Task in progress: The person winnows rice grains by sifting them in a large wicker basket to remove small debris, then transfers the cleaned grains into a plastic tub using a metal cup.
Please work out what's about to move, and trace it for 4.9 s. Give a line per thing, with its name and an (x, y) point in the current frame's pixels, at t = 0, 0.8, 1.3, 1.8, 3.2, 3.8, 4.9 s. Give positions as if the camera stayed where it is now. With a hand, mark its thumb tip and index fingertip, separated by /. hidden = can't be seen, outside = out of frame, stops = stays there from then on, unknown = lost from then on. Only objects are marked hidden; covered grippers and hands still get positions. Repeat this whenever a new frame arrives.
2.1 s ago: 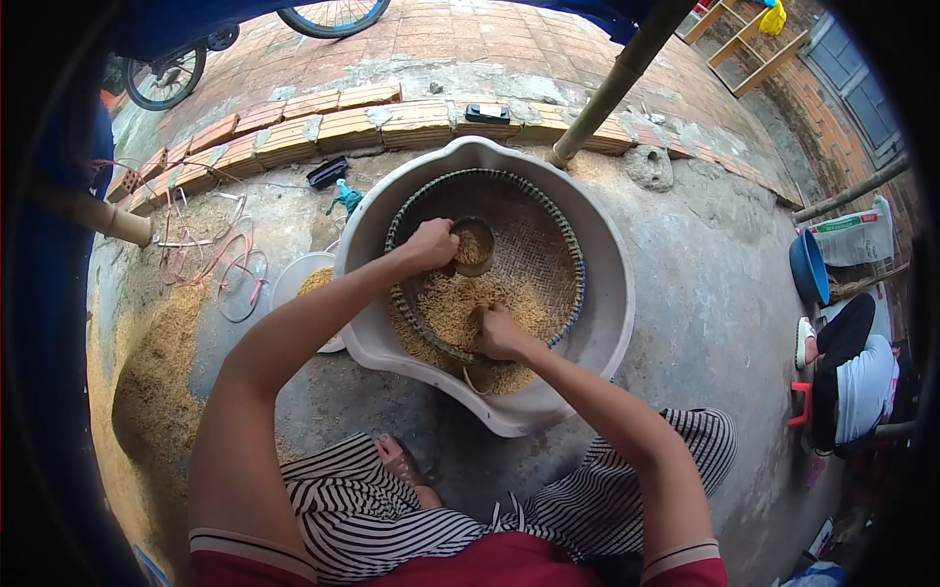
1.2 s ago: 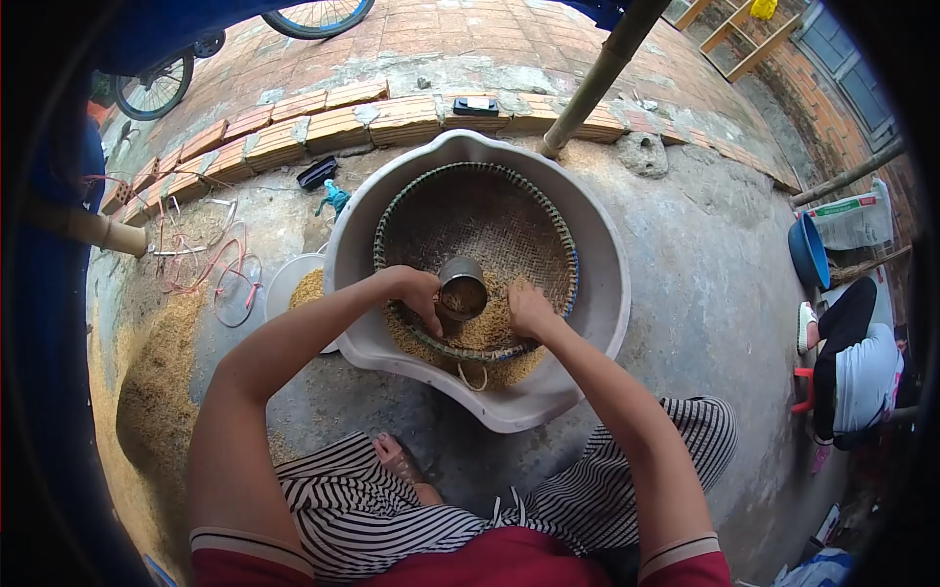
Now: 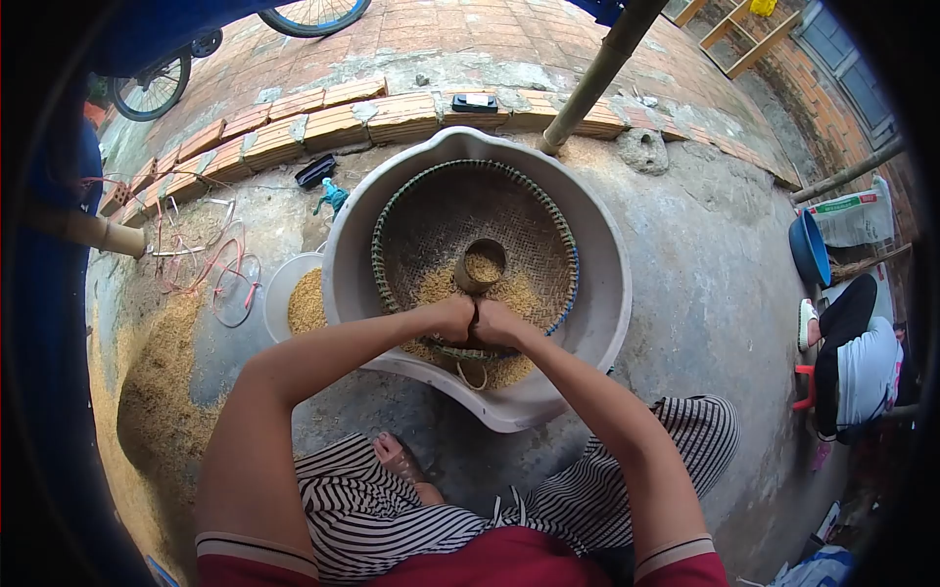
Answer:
left hand: (465, 338)/(461, 323) (481, 259)/(478, 235) (438, 322)/(445, 297) (458, 338)/(466, 306) (448, 327)/(459, 313) (442, 324)/(449, 298) (469, 255)/(470, 232)
right hand: (472, 323)/(476, 314) (503, 250)/(491, 241) (480, 322)/(487, 309) (481, 319)/(487, 311) (477, 336)/(479, 319) (506, 311)/(511, 301) (511, 245)/(512, 239)

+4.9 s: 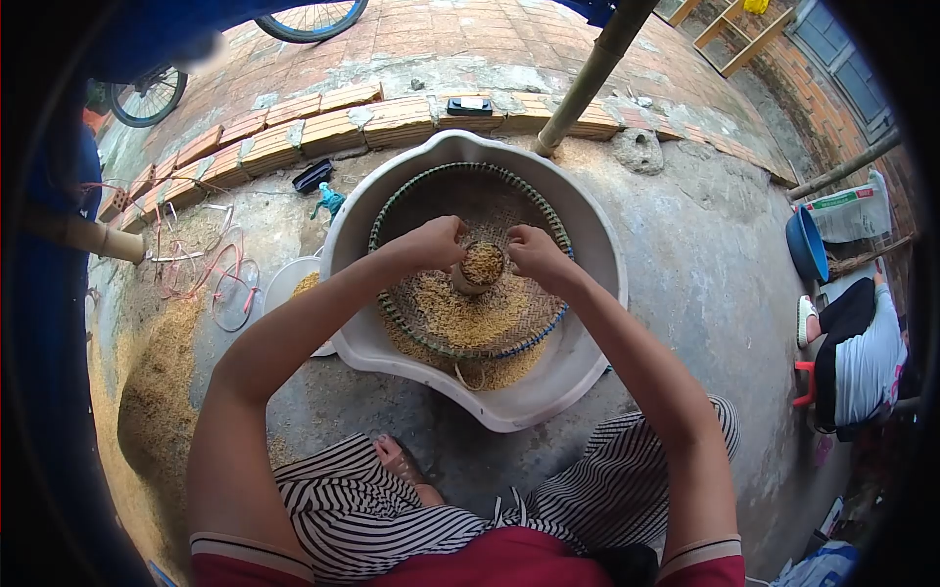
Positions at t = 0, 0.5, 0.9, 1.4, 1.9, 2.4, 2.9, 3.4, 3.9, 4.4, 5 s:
metal cup: (479, 267) (479, 267) (479, 267) (479, 267) (479, 267) (478, 266) (440, 225) (262, 315) (267, 304) (290, 321) (313, 327)
small white plastic tub: (298, 289) (298, 289) (298, 289) (298, 289) (298, 289) (298, 289) (298, 289) (298, 289) (298, 289) (298, 289) (310, 308)
left hand: (464, 257)/(466, 234) (444, 316)/(450, 290) (457, 334)/(461, 319) (462, 332)/(458, 321) (485, 269)/(485, 265) (458, 305)/(471, 236) (444, 265)/(445, 192) (261, 311)/(273, 285) (269, 277)/(281, 308) (290, 296)/(297, 303) (280, 319)/(254, 301)
right hand: (506, 247)/(507, 240) (477, 329)/(482, 308) (475, 334)/(476, 329) (468, 329)/(472, 325) (486, 253)/(478, 258) (538, 293)/(522, 275) (517, 306)/(504, 287) (483, 287)/(474, 269) (485, 292)/(476, 274) (538, 231)/(545, 197) (553, 255)/(571, 227)

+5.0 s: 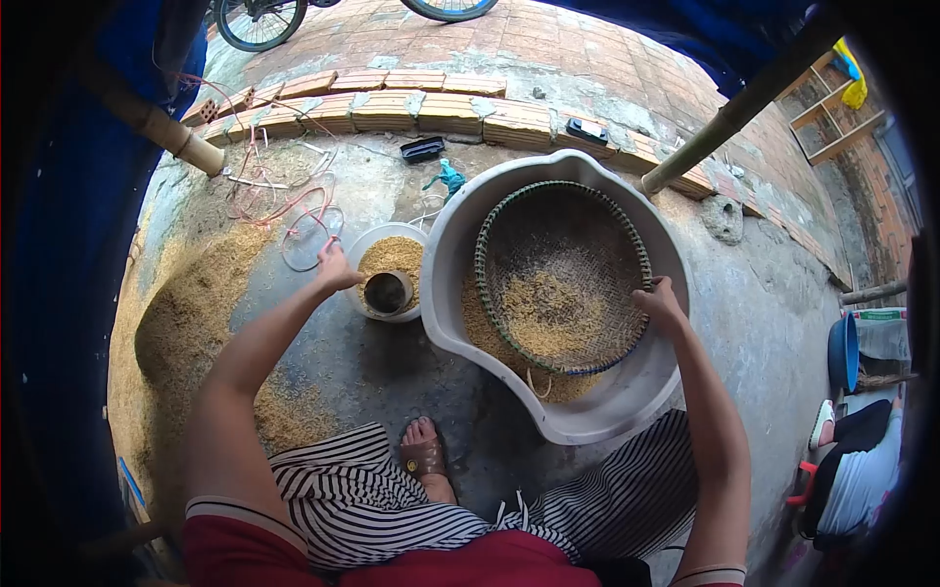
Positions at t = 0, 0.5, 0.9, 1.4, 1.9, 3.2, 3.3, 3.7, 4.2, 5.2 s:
metal cup: (386, 292) (333, 292) (361, 296) hidden hidden hidden hidden hidden hidden hidden
round wicker sifting basket: (562, 276) (596, 262) (652, 203) (583, 208) (581, 197) (549, 225) (543, 226) (541, 235) stops
small white plastic tub: (389, 273) (338, 274) (353, 271) stops
left hand: (356, 274)/(334, 249) (313, 288)/(300, 283) (514, 231)/(500, 166) (485, 177)/(489, 172) (547, 132)/(555, 91) (524, 172)/(548, 133) (518, 174)/(536, 133) (532, 186)/(524, 157) (515, 181)/(516, 146) (509, 175)/(510, 150)
right hand: (635, 294)/(656, 273) (687, 268)/(685, 275) (745, 244)/(742, 241) (670, 264)/(691, 239) (586, 333)/(611, 322) (566, 250)/(565, 249) (617, 253)/(625, 245) (576, 306)/(601, 300) (599, 306)/(616, 299) (540, 342)/(541, 347)

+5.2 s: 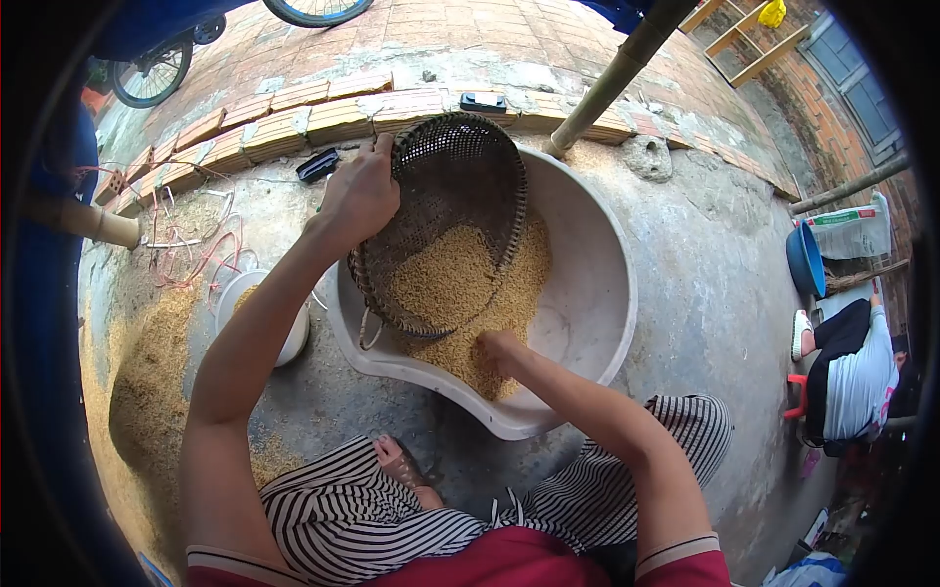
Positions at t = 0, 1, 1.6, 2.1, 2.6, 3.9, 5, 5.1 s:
round wicker sifting basket: (438, 226) (472, 218) (510, 221) (487, 242) (475, 188) (488, 188) (462, 213) (465, 174)
left hand: (384, 179)/(381, 152) (357, 218)/(365, 209) (411, 217)/(414, 189) (384, 234)/(394, 192) (357, 184)/(368, 148) (390, 192)/(399, 153) (356, 189)/(374, 133) (356, 174)/(364, 124)
right hand: (475, 335)/(479, 338) (585, 250)/(587, 233) (598, 256)/(587, 247) (579, 298)/(585, 273) (566, 276)/(570, 251) (584, 261)/(572, 258) (550, 300)/(542, 298) (561, 260)/(559, 253)

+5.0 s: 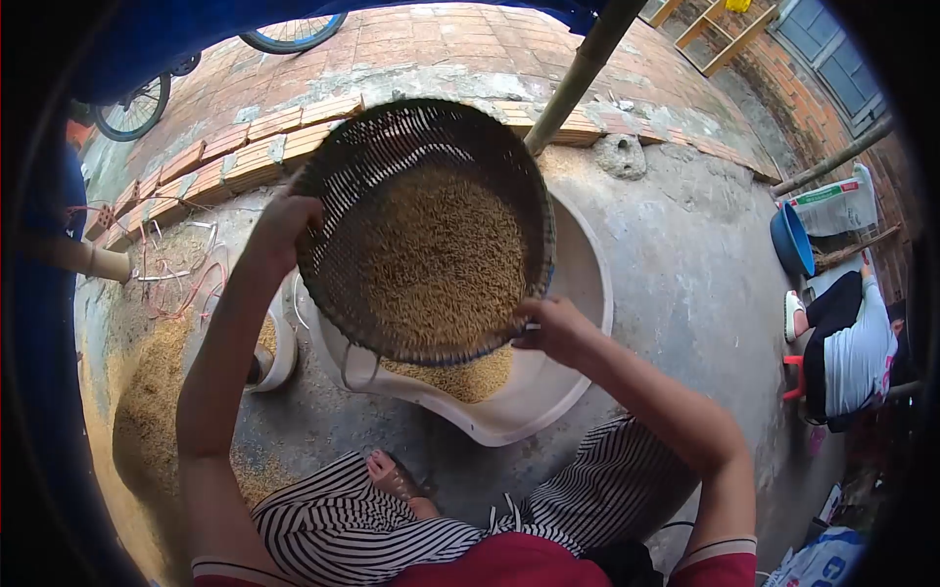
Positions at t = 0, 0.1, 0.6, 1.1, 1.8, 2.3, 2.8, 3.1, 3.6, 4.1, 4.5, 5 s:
round wicker sifting basket: (425, 232) (424, 194) (440, 224) (455, 252) (435, 214) (452, 239) (426, 248) (496, 240) (456, 286) stops
left hand: (322, 217)/(337, 162) (322, 203)/(327, 154) (352, 234)/(346, 189) (369, 255)/(361, 209) (339, 229)/(332, 187) (351, 240)/(343, 190) (323, 243)/(335, 217) (389, 271)/(388, 238) (370, 275)/(374, 252) (399, 259)/(399, 257) (404, 258)/(405, 255) (432, 270)/(439, 267)
right hand: (518, 308)/(512, 306) (526, 268)/(525, 261) (526, 278)/(522, 275) (532, 287)/(535, 292) (539, 257)/(536, 261) (534, 285)/(525, 287) (528, 305)/(526, 310) (596, 243)/(600, 250) (535, 324)/(534, 324) (525, 337)/(524, 337) (528, 331)/(524, 336) (520, 342)/(530, 345)

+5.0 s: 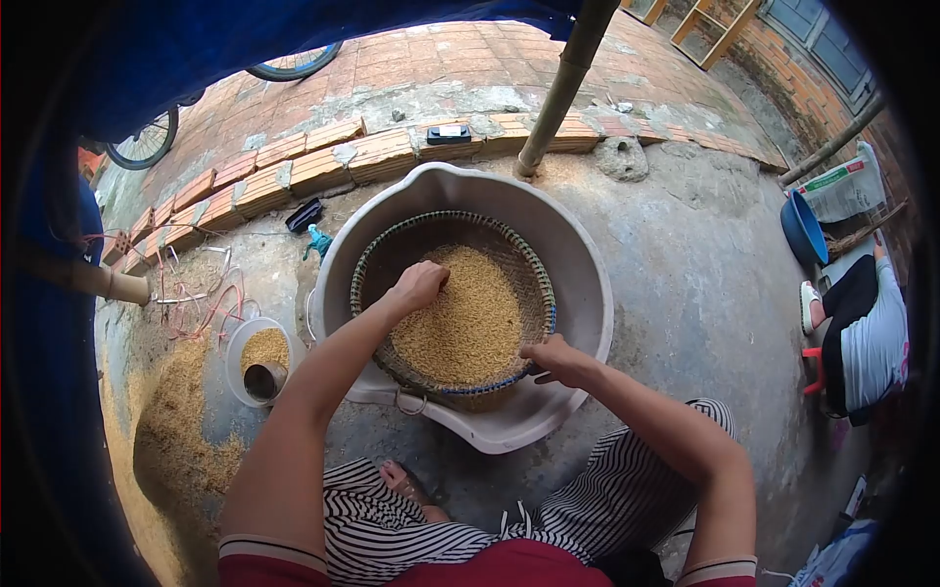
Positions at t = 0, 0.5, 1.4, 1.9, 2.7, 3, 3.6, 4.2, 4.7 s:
round wicker sifting basket: (452, 302) (454, 302) (458, 302) (457, 302) (459, 302) (456, 301) (454, 301) (446, 288) (461, 246)
left hand: (434, 285)/(440, 281) (469, 280)/(462, 279) (485, 262)/(487, 266) (471, 252)/(475, 262) (473, 260)/(469, 270) (434, 120)/(432, 118) (392, 246)/(382, 217) (357, 282)/(365, 266) (356, 245)/(358, 218)
right hand: (520, 351)/(531, 354) (520, 352)/(531, 358) (526, 349)/(530, 357) (528, 350)/(531, 360) (530, 347)/(547, 361) (529, 348)/(548, 356) (530, 339)/(542, 346) (542, 314)/(552, 310) (566, 285)/(578, 273)

